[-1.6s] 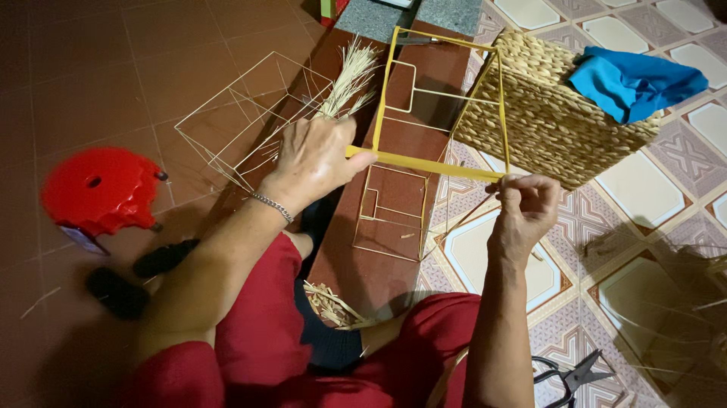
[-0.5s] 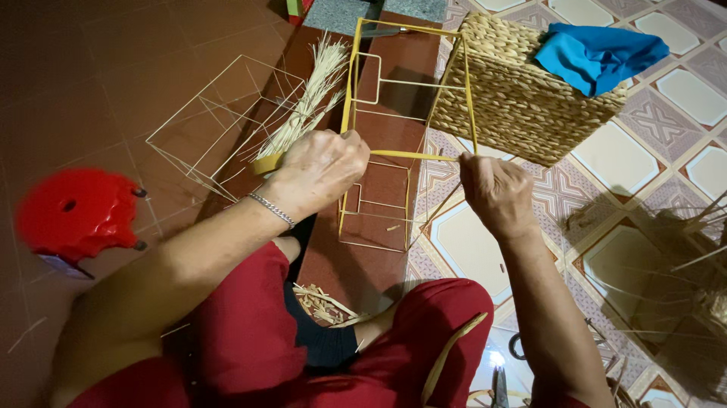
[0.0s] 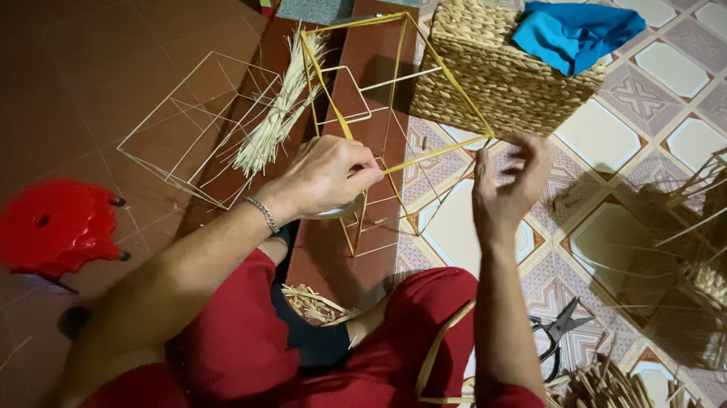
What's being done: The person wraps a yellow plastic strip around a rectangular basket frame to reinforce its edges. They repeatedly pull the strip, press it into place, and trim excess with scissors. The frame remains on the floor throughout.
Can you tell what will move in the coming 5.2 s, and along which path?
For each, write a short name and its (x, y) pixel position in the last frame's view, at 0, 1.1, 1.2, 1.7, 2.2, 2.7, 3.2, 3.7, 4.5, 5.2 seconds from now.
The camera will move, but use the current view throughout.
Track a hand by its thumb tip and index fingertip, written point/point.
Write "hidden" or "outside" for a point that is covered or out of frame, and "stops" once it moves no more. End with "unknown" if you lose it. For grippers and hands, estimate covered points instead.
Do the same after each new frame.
rectangular wire basket frame with yellow-taped edges: (392, 125) (390, 131) (390, 136) (399, 185) (399, 194) (400, 158) (387, 132) (385, 125) (379, 129) (392, 149)
roll of yellow tape: (332, 204) hidden hidden (347, 208) (327, 205) (346, 213) (320, 212) (320, 218) (328, 221) (328, 256)
scissors with thin metal loop handles: (496, 382) (496, 382) (496, 382) (496, 382) (497, 395) (503, 388) (516, 339) (396, 258) (375, 235) (512, 333)
left hand: (379, 173)/(371, 173) (379, 179)/(368, 186) (383, 180)/(376, 182) (364, 182)/(361, 180) (353, 182)/(351, 181) (364, 183)/(376, 142) (347, 190)/(347, 186) (348, 187)/(346, 185) (347, 196)/(341, 196) (345, 250)/(342, 248)
right hand: (488, 152)/(512, 143) (460, 138)/(449, 156) (455, 152)/(439, 170) (474, 347)/(476, 349) outside (496, 396)/(521, 386) (514, 363)/(522, 337) (428, 278)/(399, 246) (382, 244)/(376, 211) (496, 341)/(523, 326)

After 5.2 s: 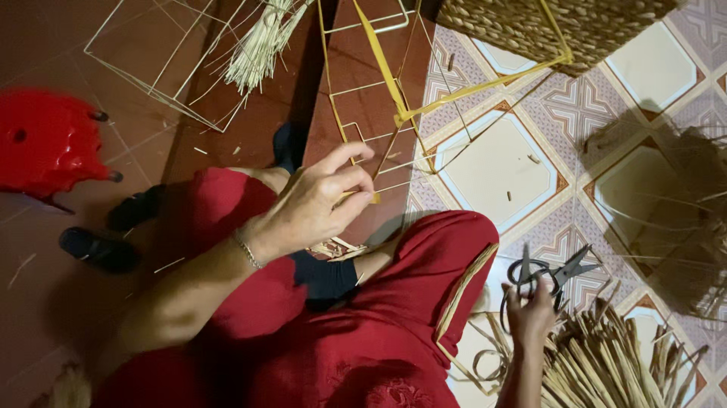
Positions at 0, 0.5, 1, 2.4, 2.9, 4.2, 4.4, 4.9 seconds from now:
rectangular wire basket frame with yellow-taped edges: (432, 66) (432, 66) (432, 66) (403, 64) (392, 80) stops
roll of yellow tape: (346, 202) (385, 186) (377, 182) (316, 97) (317, 200) (384, 210) (392, 202) (419, 172)
scissors with thin metal loop handles: (525, 281) (498, 319) (495, 329) (505, 297) stops
left hand: (367, 196)/(363, 193) (396, 182)/(387, 179) (396, 179)/(391, 177) (301, 38)/(303, 41) (338, 178)/(343, 178) (399, 222)/(404, 198) (383, 237)/(388, 193) (413, 185)/(422, 171)
right hand: (505, 286)/(536, 273) (489, 315)/(516, 301) (509, 290)/(522, 287) (471, 136)/(445, 145) (436, 230)/(454, 211) (414, 204)/(416, 203) (433, 191)/(434, 192) (459, 155)/(461, 157)

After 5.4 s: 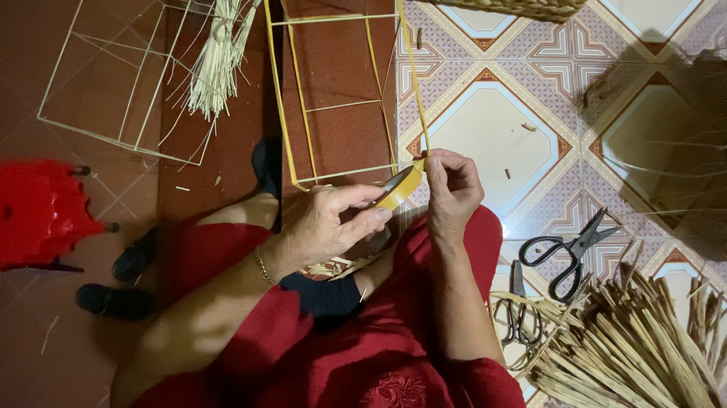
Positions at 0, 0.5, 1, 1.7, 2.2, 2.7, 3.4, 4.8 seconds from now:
roll of yellow tape: (392, 190) (378, 197) (282, 214) hidden hidden (209, 200) (226, 195) (277, 202)
left hand: (387, 214)/(394, 198) (365, 213)/(375, 197) (306, 209)/(301, 210) (290, 187)/(249, 184) (285, 180)/(254, 171) (286, 187)/(278, 187) (309, 187)/(305, 185) (357, 206)/(344, 210)
right hand: (432, 160)/(436, 158) (428, 160)/(444, 146) (427, 160)/(441, 154) (423, 161)/(434, 163) (423, 166)/(432, 160) (408, 172)/(406, 164) (414, 155)/(428, 166) (461, 125)/(439, 128)

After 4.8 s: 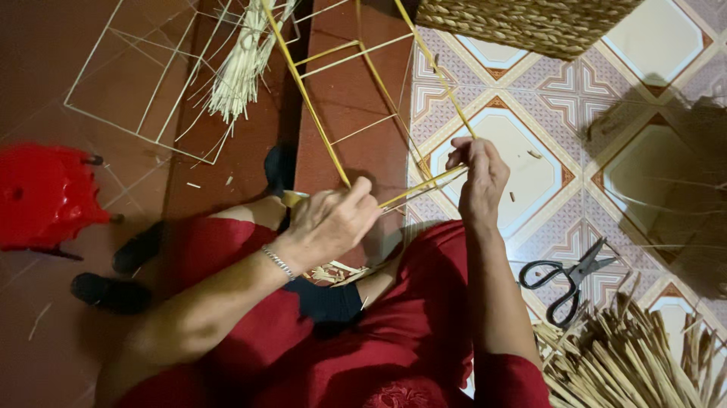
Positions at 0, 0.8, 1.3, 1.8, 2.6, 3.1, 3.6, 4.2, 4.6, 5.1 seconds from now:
rectangular wire basket frame with yellow-taped edges: (366, 91) (394, 95) (431, 117) (435, 134) (406, 124) (392, 115) stops
roll of yellow tape: (301, 201) (333, 195) (350, 203) (381, 213) (346, 221) hidden hidden hidden hidden (368, 248)
scissors with thin metal loop handles: (519, 324) (519, 324) (519, 324) (519, 324) (527, 320) (455, 295) (401, 263) (396, 261) (402, 263) (517, 312)
left hand: (376, 210)/(363, 213) (407, 206)/(391, 201) (412, 207)/(395, 211) (408, 213)/(403, 211) (371, 218)/(360, 192) (373, 215)/(366, 203) (362, 220)/(358, 214) (365, 221)/(361, 217) (365, 238)/(358, 233) (382, 245)/(379, 242)
right hand: (478, 144)/(456, 145) (461, 169)/(440, 168) (435, 206)/(431, 189) (489, 349)/(489, 357) (521, 319)/(534, 316) (460, 291)/(439, 283) (395, 276)/(385, 243) (389, 268)/(384, 238) (397, 274)/(394, 240) (504, 309)/(535, 293)

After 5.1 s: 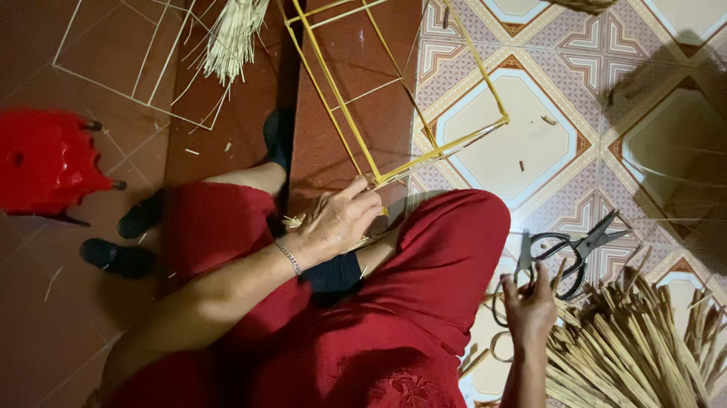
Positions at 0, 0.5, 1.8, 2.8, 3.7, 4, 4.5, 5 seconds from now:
rectangular wire basket frame with yellow-taped edges: (389, 74) (389, 74) outside outside outside outside outside outside
roll of yellow tape: (363, 215) (360, 184) (227, 64) (376, 153) (397, 154) (425, 120) (438, 60) (430, 60)
scissors with thin metal loop handles: (518, 283) (500, 303) (511, 354) stops
left hand: (379, 212)/(376, 209) (372, 179)/(367, 176) outside (386, 154)/(393, 141) (406, 187)/(408, 107) (409, 154)/(430, 85) (455, 69)/(461, 14) (446, 64)/(451, 24)
right hand: (505, 280)/(539, 265) (504, 282)/(518, 276) outside (421, 162)/(430, 145) (461, 119)/(470, 125) (526, 55)/(532, 65) outside outside

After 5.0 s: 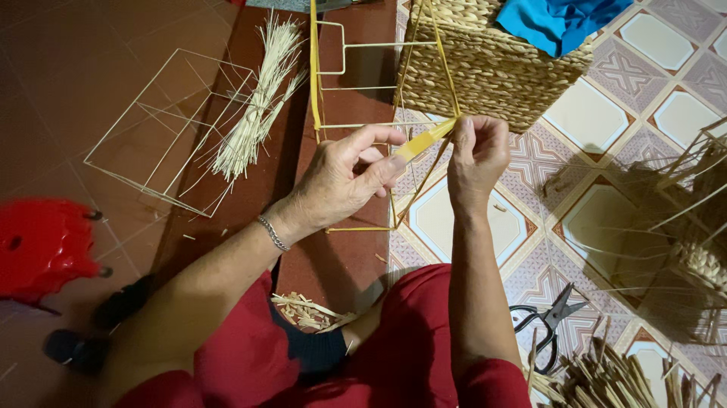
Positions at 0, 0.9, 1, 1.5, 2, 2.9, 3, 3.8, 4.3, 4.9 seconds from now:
rectangular wire basket frame with yellow-taped edges: (381, 113) (381, 107) (380, 107) (378, 108) (378, 108) (379, 111) (382, 110) (393, 89) (428, 165) (430, 208)
roll of yellow tape: (392, 159) (301, 155) (289, 150) hidden hidden (279, 157) (283, 162) (305, 163) (344, 256) (342, 277)
left hand: (401, 161)/(403, 140) (329, 127)/(319, 126) (315, 130)/(296, 131) (314, 126)/(285, 118) (310, 124)/(308, 128) (328, 129)/(324, 130) (330, 131)/(323, 135) (340, 164)/(326, 165) (386, 279)/(379, 275) (379, 296)/(378, 293)
right hand: (465, 119)/(468, 125) (462, 115)/(477, 117) (461, 115)/(476, 118) (461, 119)/(475, 118) (457, 127)/(444, 117) (446, 121)/(448, 122) (451, 117)/(444, 126) (457, 133)/(463, 160) (467, 248)/(473, 257) (449, 291)/(457, 281)

